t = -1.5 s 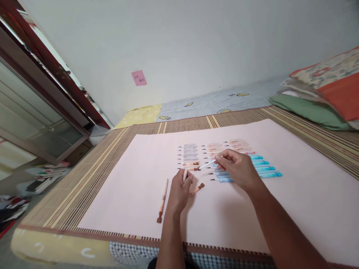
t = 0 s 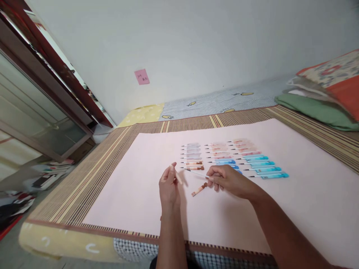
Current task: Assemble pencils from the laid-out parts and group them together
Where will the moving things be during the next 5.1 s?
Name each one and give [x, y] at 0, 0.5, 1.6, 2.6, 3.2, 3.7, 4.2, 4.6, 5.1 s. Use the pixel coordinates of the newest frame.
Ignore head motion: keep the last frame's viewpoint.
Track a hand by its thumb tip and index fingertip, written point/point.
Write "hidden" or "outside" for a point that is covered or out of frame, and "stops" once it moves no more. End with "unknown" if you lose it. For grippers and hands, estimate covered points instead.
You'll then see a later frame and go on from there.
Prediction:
thin white pencil refill: [202, 178] [197, 173] [194, 169] [181, 164] [182, 164] [182, 165] [176, 166] [182, 168] [179, 168]
peach pencil barrel with brown topper: [200, 189] [200, 189] [200, 189] [199, 191] [204, 181] [204, 180] [184, 186] [178, 187] [176, 190]
left hand: [174, 165]/[175, 165] [169, 170]/[170, 169] [178, 167]/[177, 166] [172, 170]/[173, 168] [173, 170]/[174, 168] [173, 170]/[174, 169] [170, 170]/[173, 171] [174, 170]/[177, 174] [172, 171]/[174, 176]
right hand: [209, 180]/[209, 183] [211, 178]/[211, 182] [212, 168]/[206, 171] [205, 185]/[202, 189] [208, 179]/[208, 184] [208, 176]/[209, 180] [187, 187]/[189, 188] [182, 187]/[179, 188] [207, 170]/[204, 172]

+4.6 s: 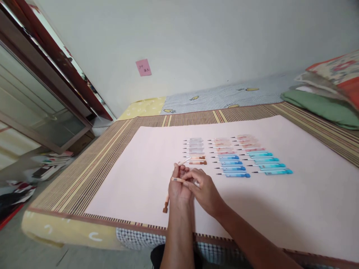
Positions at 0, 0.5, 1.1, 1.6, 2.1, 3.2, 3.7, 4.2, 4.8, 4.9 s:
cream pencil front barrel: [179, 164] [178, 165] [180, 165] [181, 166] [181, 166] [182, 163] [186, 164] [185, 161] [186, 166] [188, 162]
peach pencil barrel with brown topper: [181, 180] [179, 183] [182, 183] [184, 183] [184, 184] [208, 161] [207, 166] [204, 165] [201, 169] [201, 167]
left hand: [177, 164]/[180, 167] [175, 164]/[177, 169] [178, 165]/[178, 173] [176, 164]/[180, 178] [177, 163]/[179, 178] [177, 160]/[179, 164] [184, 159]/[184, 171] [190, 161]/[189, 158] [191, 161]/[190, 167] [193, 162]/[192, 162]
right hand: [185, 181]/[182, 181] [210, 164]/[208, 166] [207, 176]/[206, 178] [189, 185]/[187, 191] [191, 187]/[189, 188] [208, 161]/[202, 160] [210, 166]/[204, 167] [209, 165]/[209, 171] [206, 169]/[205, 174] [206, 168]/[206, 175]

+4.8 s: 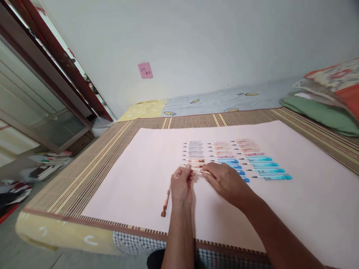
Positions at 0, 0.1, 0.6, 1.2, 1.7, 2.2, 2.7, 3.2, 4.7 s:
peach pencil barrel with brown topper: [201, 173] [201, 171] [202, 172] [203, 171] [204, 171] [203, 171] [204, 174] [204, 172] [207, 180]
left hand: [191, 164]/[190, 170] [193, 166]/[192, 165] [190, 164]/[189, 167] [192, 165]/[193, 163] [194, 165]/[194, 166] [193, 165]/[192, 170] [195, 165]/[192, 173] [197, 167]/[196, 166] [182, 163]/[183, 165]
right hand: [205, 172]/[204, 178] [206, 172]/[206, 179] [206, 171]/[211, 181] [208, 171]/[208, 181] [209, 171]/[209, 181] [205, 171]/[210, 181] [204, 173]/[209, 179] [207, 171]/[213, 180] [215, 191]/[199, 174]

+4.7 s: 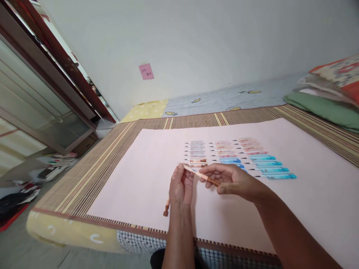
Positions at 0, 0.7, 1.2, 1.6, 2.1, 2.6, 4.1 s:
cream pencil front barrel: [190, 170] [189, 169] [188, 173] [186, 182] [176, 182] stops
peach pencil barrel with brown topper: [208, 179] [205, 186] [197, 200] [185, 204] [175, 204] [174, 201] [172, 201]
left hand: [183, 163]/[184, 165] [185, 164]/[186, 164] [182, 163]/[185, 163] [162, 176]/[162, 179] [170, 191]/[168, 190] [171, 193]/[170, 193] [168, 193]/[168, 193]
right hand: [216, 191]/[200, 173] [208, 190]/[196, 176] [190, 195]/[196, 196] [184, 201]/[183, 185] [178, 219]/[171, 215] [176, 218]/[171, 218] [172, 218]/[168, 218]

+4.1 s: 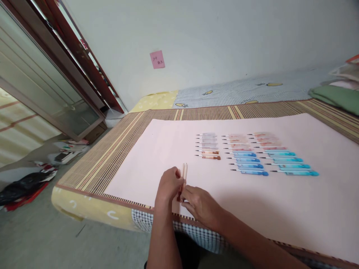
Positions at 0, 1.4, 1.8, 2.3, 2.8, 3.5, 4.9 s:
peach pencil barrel with brown topper: [214, 158] [214, 158] [214, 158] [214, 158] [214, 158] [211, 162] [213, 167]
left hand: [179, 180]/[180, 180] [179, 179]/[181, 179] [178, 179]/[180, 177] [175, 168]/[175, 170] [181, 152]/[180, 152] [187, 150]/[185, 150] [193, 149]/[192, 151]
right hand: [184, 202]/[180, 202] [183, 202]/[176, 200] [187, 191]/[182, 192] [192, 190]/[188, 190] [200, 182]/[196, 181] [214, 162]/[212, 164] [216, 156]/[216, 157]

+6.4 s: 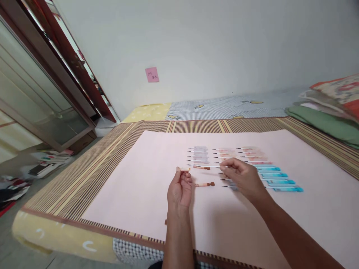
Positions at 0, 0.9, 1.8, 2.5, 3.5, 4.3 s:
peach pencil barrel with brown topper: [205, 185] [205, 185] [205, 185] [203, 184] [212, 172] [210, 174]
cream pencil front barrel: [184, 169] [191, 170] [194, 170] [176, 169] [183, 170] [183, 171]
thin white pencil refill: [209, 167] [214, 171] [210, 175] [181, 172] [193, 171] [194, 172]
left hand: [179, 168]/[182, 170] [189, 164]/[189, 171] [200, 167]/[196, 170] [175, 168]/[177, 169] [178, 166]/[178, 172] [181, 166]/[177, 173]
right hand: [221, 167]/[222, 167] [231, 170]/[229, 173] [220, 176]/[218, 176] [212, 181]/[206, 176] [218, 175]/[216, 173] [219, 177]/[214, 176]

